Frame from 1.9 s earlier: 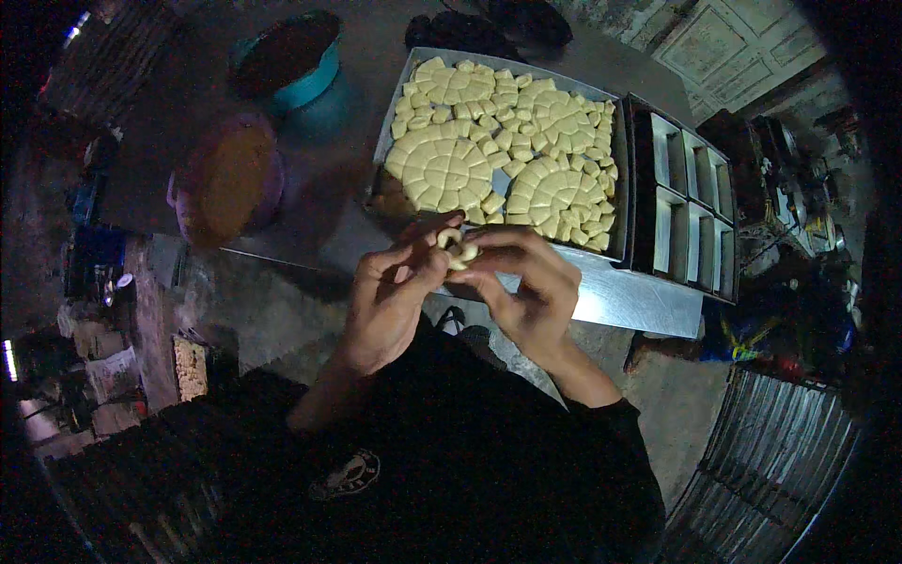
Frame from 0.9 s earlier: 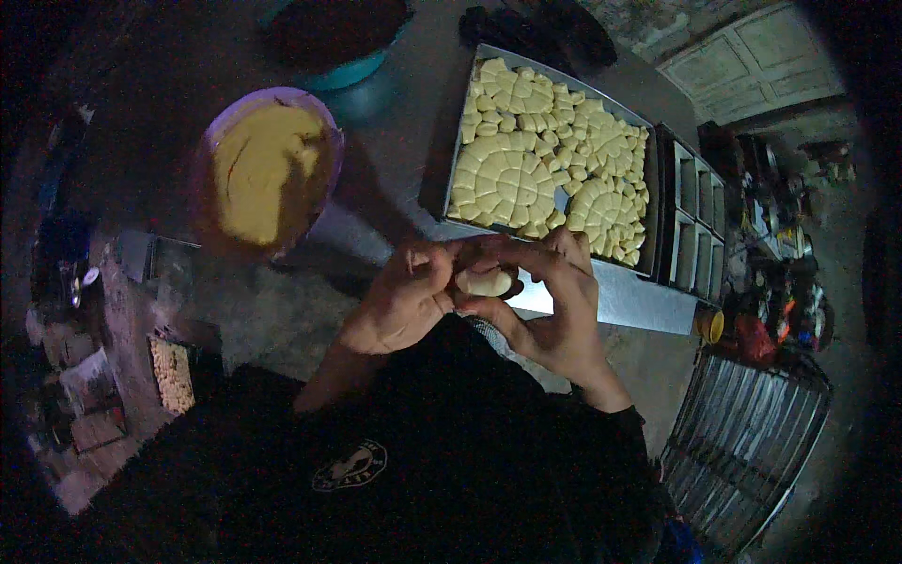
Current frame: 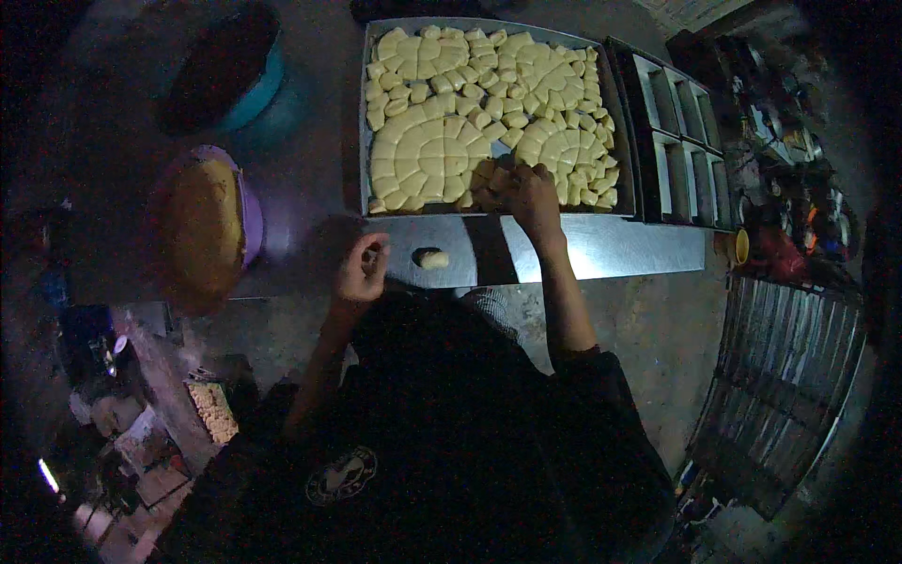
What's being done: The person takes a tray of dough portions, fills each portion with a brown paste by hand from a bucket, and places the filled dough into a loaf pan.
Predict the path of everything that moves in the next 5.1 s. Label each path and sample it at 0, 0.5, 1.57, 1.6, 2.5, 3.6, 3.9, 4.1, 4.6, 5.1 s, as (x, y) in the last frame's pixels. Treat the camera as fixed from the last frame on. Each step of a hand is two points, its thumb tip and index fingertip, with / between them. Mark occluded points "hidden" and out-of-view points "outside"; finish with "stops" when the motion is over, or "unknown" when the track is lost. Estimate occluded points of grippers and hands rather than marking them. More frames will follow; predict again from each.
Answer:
pale dough portion: hidden (473, 212) hidden hidden (207, 187) (527, 355) (473, 357) (395, 312) (427, 244) (431, 245)
left hand: (388, 253)/(383, 235) (460, 228)/(445, 202) (196, 229)/(192, 209) (196, 229)/(193, 209) (205, 241)/(213, 216) (509, 323)/(516, 303) (464, 337)/(473, 304) (369, 279)/(411, 260) (393, 228)/(395, 215) (386, 245)/(391, 238)
right hand: (512, 184)/(518, 174) (476, 231)/(469, 198) (231, 100)/(214, 99) (232, 103)/(218, 102) (211, 159)/(204, 147) (537, 360)/(539, 360) (486, 364)/(482, 340) (409, 336)/(391, 283) (430, 254)/(440, 226) (522, 203)/(514, 195)

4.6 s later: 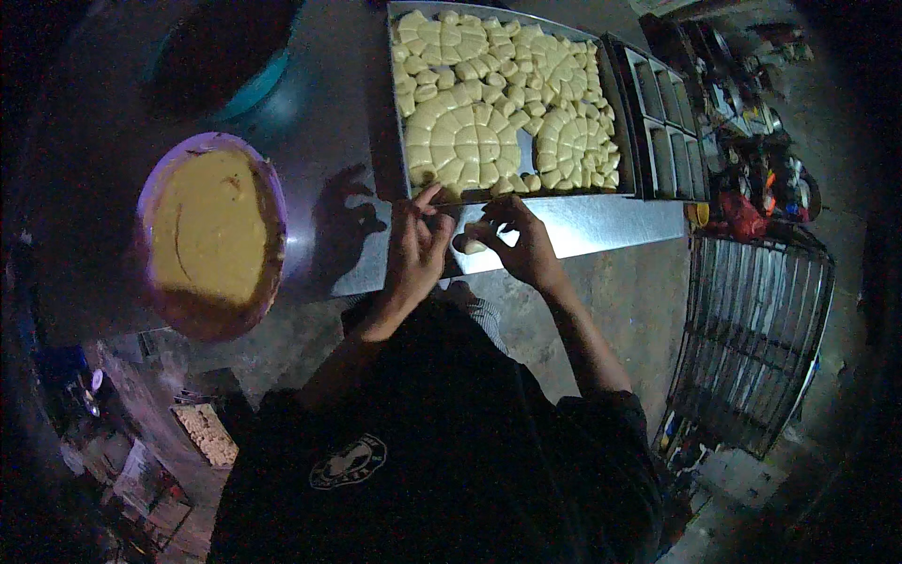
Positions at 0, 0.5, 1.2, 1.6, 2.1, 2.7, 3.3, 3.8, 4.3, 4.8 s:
pale dough portion: hidden hidden (534, 161) (657, 222) (646, 281) (351, 123) (199, 83) (204, 89) (301, 143) (552, 218)
left hand: (453, 216)/(451, 202) (430, 233)/(433, 226) (566, 247)/(572, 238) (603, 221)/(597, 199) (612, 348)/(611, 286) (246, 278)/(217, 266) (198, 262)/(182, 256) (192, 276)/(190, 263) (247, 299)/(241, 280) (468, 207)/(486, 182)
right hand: (479, 239)/(486, 212) (544, 187)/(536, 179) (530, 179)/(519, 169) (626, 219)/(627, 190) (556, 287)/(550, 222) (277, 133)/(264, 126) (258, 80)/(224, 82) (233, 79)/(218, 75) (331, 119)/(316, 113) (556, 220)/(544, 180)

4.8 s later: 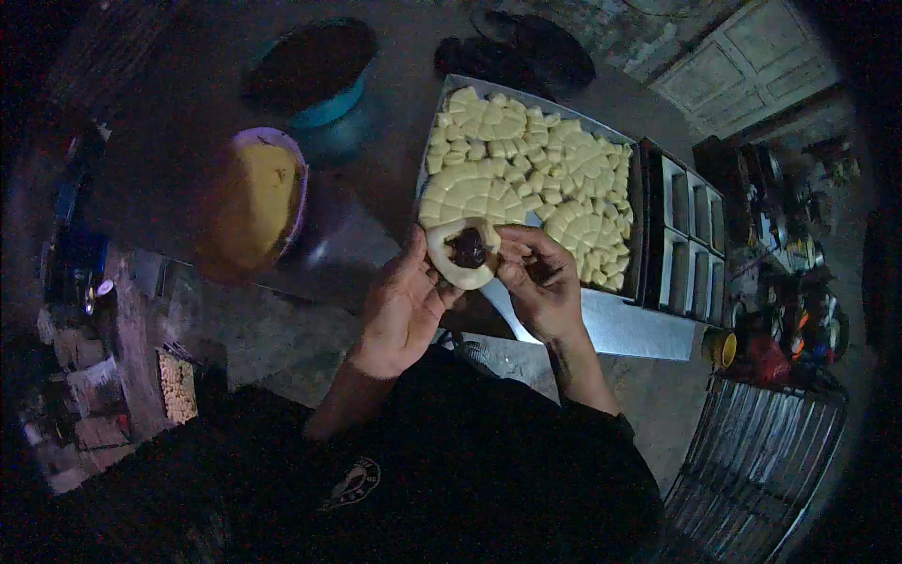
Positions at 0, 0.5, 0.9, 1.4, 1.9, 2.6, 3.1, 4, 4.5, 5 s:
pale dough portion: (464, 251) (573, 354) (574, 398) (475, 327) (488, 320) (474, 307) stops
pale dough portion: hidden hidden hidden hidden hidden hidden (564, 281) hidden hidden (324, 96)
left hand: (418, 239)/(448, 229) (544, 340)/(556, 315) (562, 371)/(572, 360) (463, 310)/(481, 309) (419, 298)/(424, 292) (495, 271)/(500, 255) (552, 282)/(550, 267) (253, 269)/(234, 253) (200, 236)/(190, 228) (218, 255)/(211, 246)
right hand: (491, 269)/(490, 233) (565, 386)/(570, 367) (566, 393)/(579, 385) (466, 346)/(484, 304) (487, 328)/(495, 316) (514, 252)/(522, 248) (562, 286)/(568, 262) (344, 155)/(340, 143) (387, 181)/(377, 173) (345, 95)/(315, 88)

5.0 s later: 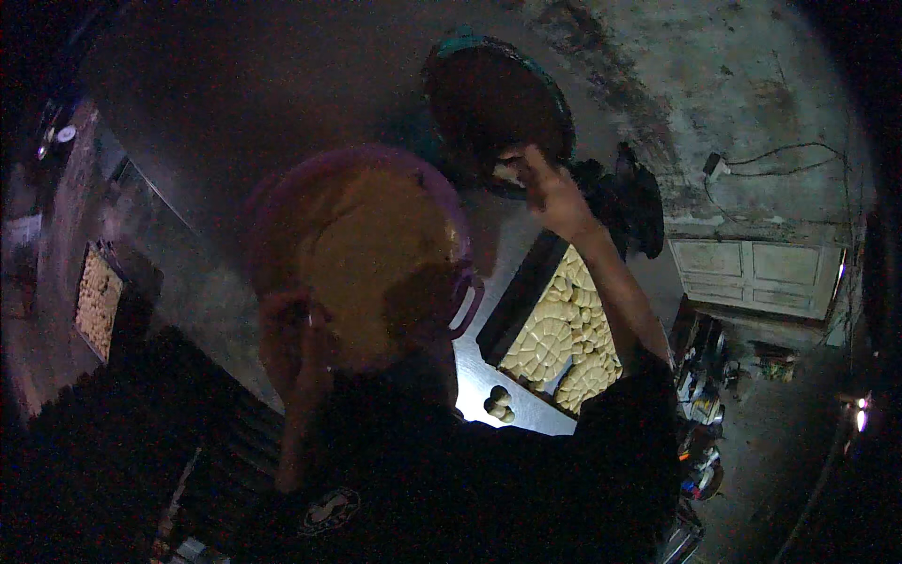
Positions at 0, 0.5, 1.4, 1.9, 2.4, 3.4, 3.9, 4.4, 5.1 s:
pale dough portion: (509, 169) (542, 273) (594, 482) (581, 503) (576, 458) (502, 407) (513, 408) stops
pale dough portion: hidden hidden hidden hidden hidden hidden hidden (609, 430) (511, 300)
left hand: (318, 314)/(304, 290) (475, 337)/(483, 316) (595, 479)/(600, 470) (584, 498)/(596, 493) (586, 442)/(587, 438) (477, 407)/(505, 385) (488, 414)/(504, 385) (593, 452)/(606, 435) (533, 333)/(491, 266)
right hand: (534, 194)/(512, 157) (578, 262)/(563, 236) (582, 501)/(597, 495) (583, 505)/(595, 507) (569, 467)/(599, 456) (492, 417)/(514, 393) (549, 387)/(542, 378) (604, 431)/(614, 423) (536, 297)/(543, 236)

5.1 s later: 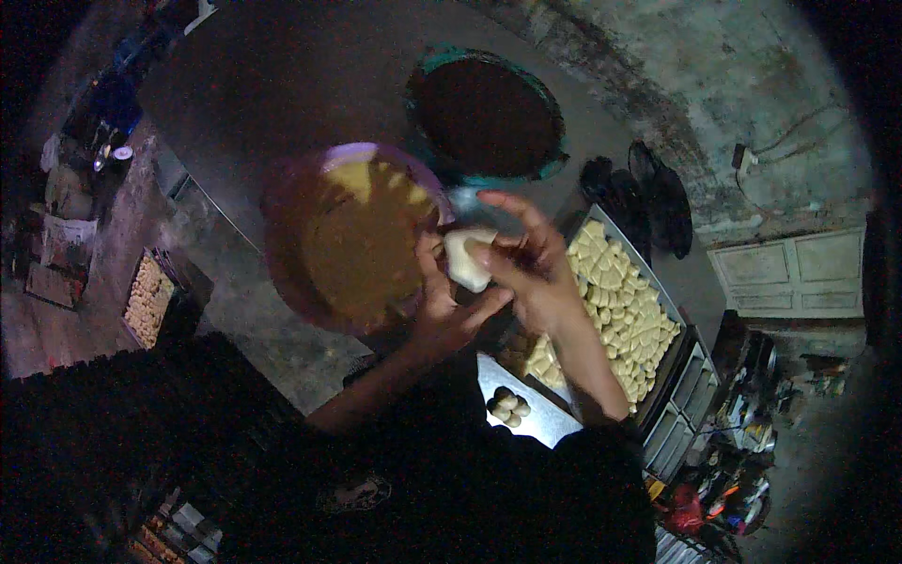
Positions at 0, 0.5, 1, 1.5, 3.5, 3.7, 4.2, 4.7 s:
pale dough portion: (469, 258) (485, 161) (548, 322) (580, 471) hidden (526, 427) stops
pale dough portion: hidden hidden hidden hidden hidden (526, 365) (608, 417) (488, 290)
left hand: (501, 297)/(454, 231) (444, 242)/(437, 212) (521, 321)/(537, 310) (583, 457)/(592, 446) (523, 357)/(533, 335) (519, 351)/(524, 327) (606, 445)/(629, 409) (503, 330)/(485, 258)
right hand: (486, 248)/(489, 194) (496, 168)/(491, 141) (553, 357)/(574, 313) (578, 499)/(590, 490) (525, 371)/(519, 359) (533, 369)/(529, 360) (607, 430)/(624, 409) (516, 297)/(525, 250)

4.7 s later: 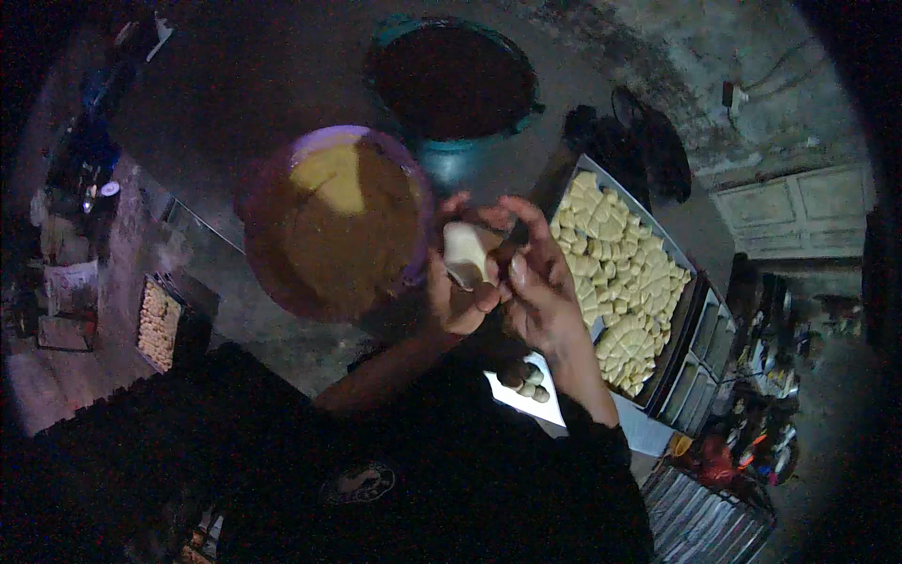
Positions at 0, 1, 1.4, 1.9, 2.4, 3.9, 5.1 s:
pale dough portion: (469, 254) (537, 304) (608, 423) (600, 498) (600, 477) (548, 383) (548, 383)
left hand: (488, 295)/(462, 220) (497, 281)/(524, 278) (592, 429)/(602, 410) (599, 480)/(609, 472) (595, 469)/(606, 458) (566, 381)/(573, 365) (396, 231)/(379, 209)
right hand: (497, 257)/(503, 205) (557, 323)/(566, 285) (602, 442)/(617, 431) (603, 502)/(617, 501) (579, 491)/(622, 471) (637, 335)/(640, 321) (475, 136)/(441, 112)

